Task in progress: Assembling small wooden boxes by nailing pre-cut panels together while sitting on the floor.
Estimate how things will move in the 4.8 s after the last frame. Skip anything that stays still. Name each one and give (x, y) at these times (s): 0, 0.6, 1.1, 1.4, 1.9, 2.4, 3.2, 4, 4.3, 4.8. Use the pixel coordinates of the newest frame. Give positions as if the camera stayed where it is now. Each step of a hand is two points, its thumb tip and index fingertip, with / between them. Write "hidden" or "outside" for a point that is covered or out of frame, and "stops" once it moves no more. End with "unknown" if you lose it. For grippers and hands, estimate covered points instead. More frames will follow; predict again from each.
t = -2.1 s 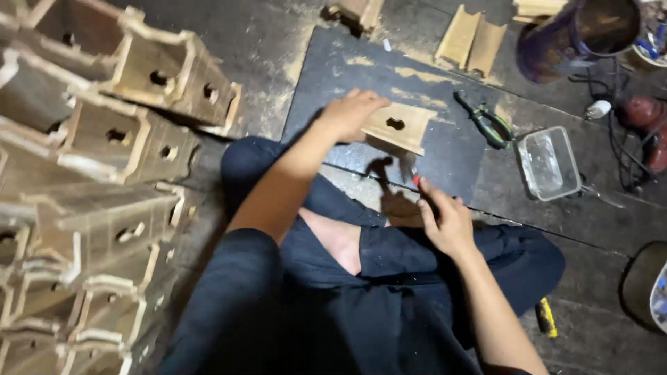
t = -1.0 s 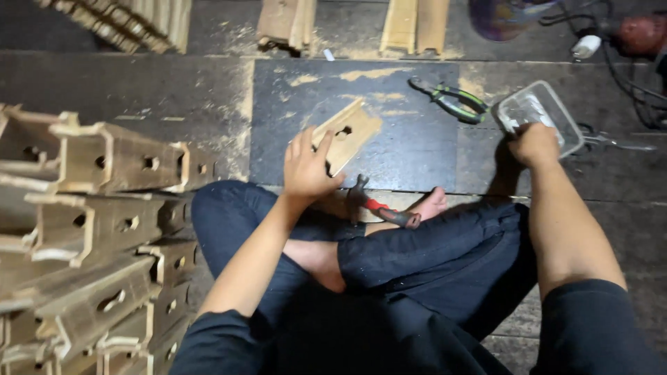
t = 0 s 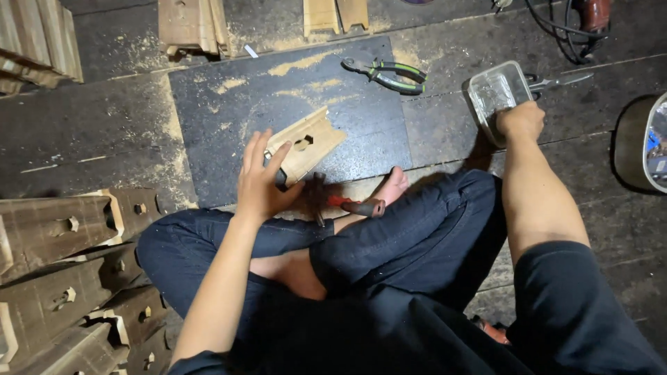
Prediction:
green and black pliers: (386, 74) (384, 76) (350, 70) stops
clear plastic nail tub: (501, 101) (486, 95) stops
small metal nail: hidden hidden hidden hidden hidden (402, 107) hidden (334, 135) (305, 168) (435, 89)
left hand: (301, 181)/(291, 143) (301, 186)/(286, 147) (302, 181)/(284, 147) (301, 181)/(284, 145) (303, 182)/(288, 142) (307, 178)/(291, 142) (307, 181)/(292, 141) (303, 179)/(292, 133) (307, 180)/(279, 127) (306, 179)/(284, 130)
right hand: (503, 114)/(519, 114) (410, 102)/(424, 74) (495, 76)/(498, 67) (478, 105)/(480, 98) (410, 115)/(409, 99) (404, 111)/(403, 105) (420, 105)/(421, 102) (344, 131)/(343, 126) (304, 164)/(307, 166) (443, 94)/(443, 98)

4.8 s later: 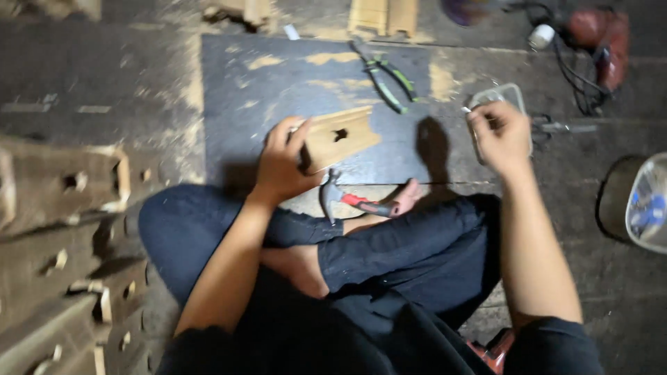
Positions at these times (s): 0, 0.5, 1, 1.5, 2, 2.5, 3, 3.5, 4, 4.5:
wooden box with keyhole cutout: (340, 136) (342, 138) (342, 135) (345, 136) (345, 138) (349, 134) stops
small metal nail: hidden hidden hidden hidden (499, 120) (453, 129) (388, 142) (347, 160) stops
left hand: (323, 175)/(312, 121) (332, 172)/(320, 121) (333, 171)/(322, 120) (333, 171)/(322, 124) (333, 172)/(323, 126) (338, 171)/(327, 122) (336, 167)/(332, 120) (338, 173)/(332, 124) stops
right hand: (474, 117)/(473, 120) (515, 76)/(519, 75) (486, 136)/(488, 133) (495, 126)/(500, 109) (502, 126)/(499, 120) (519, 116)/(514, 110) (394, 141)/(394, 139) (347, 157)/(347, 157) stops

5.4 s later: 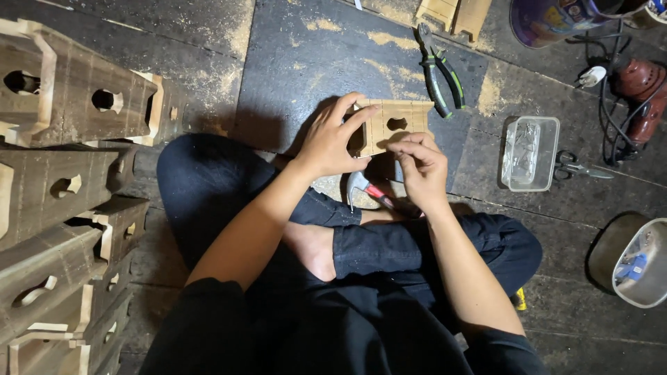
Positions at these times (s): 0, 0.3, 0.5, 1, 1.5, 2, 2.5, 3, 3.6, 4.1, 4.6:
red-handled claw hammer: (375, 193) (375, 193) (375, 193) (375, 193) (375, 193) (375, 193) (375, 193) (385, 191) (431, 171) (423, 183) (455, 182)
left hand: (367, 162)/(378, 109) (367, 163)/(378, 109) (367, 164)/(379, 109) (366, 163)/(378, 111) (368, 158)/(359, 78) (370, 164)/(368, 89) (368, 160)/(364, 97) (366, 156)/(360, 95) (373, 150)/(359, 96) (369, 153)/(359, 96) (365, 147)/(353, 92)
right hand: (395, 150)/(388, 145) (392, 149)/(398, 128) (388, 149)/(390, 133) (382, 149)/(377, 148) (382, 151)/(382, 127) (374, 157)/(378, 99) (380, 154)/(390, 107) (392, 212)/(393, 198) (423, 187)/(424, 163) (413, 197)/(414, 175) (439, 196)/(443, 175)

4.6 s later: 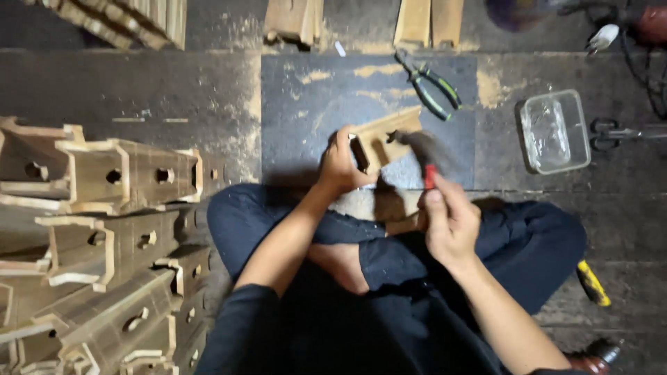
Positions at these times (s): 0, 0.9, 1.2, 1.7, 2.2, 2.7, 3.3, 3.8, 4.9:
wooden box with keyhole cutout: (388, 138) (395, 138) (386, 139) (388, 145) (388, 139) (393, 145) (396, 148) (397, 152) (370, 127)
red-handled claw hammer: (430, 177) (412, 186) (434, 185) (423, 187) (435, 185) stops
left hand: (375, 169)/(352, 128) (377, 175)/(359, 128) (369, 180)/(348, 129) (355, 149)/(356, 143) (351, 149)/(353, 136) (360, 160)/(358, 163) (379, 185)/(374, 150) (376, 169)/(389, 104) (375, 154)/(343, 145)
right hand: (431, 194)/(430, 175) (416, 199)/(411, 185) (438, 198)/(436, 183) (436, 210)/(438, 197) (545, 145)/(561, 147) (549, 164)/(560, 157) (550, 157)/(554, 151) (549, 138)/(560, 143) (405, 137)/(394, 116)

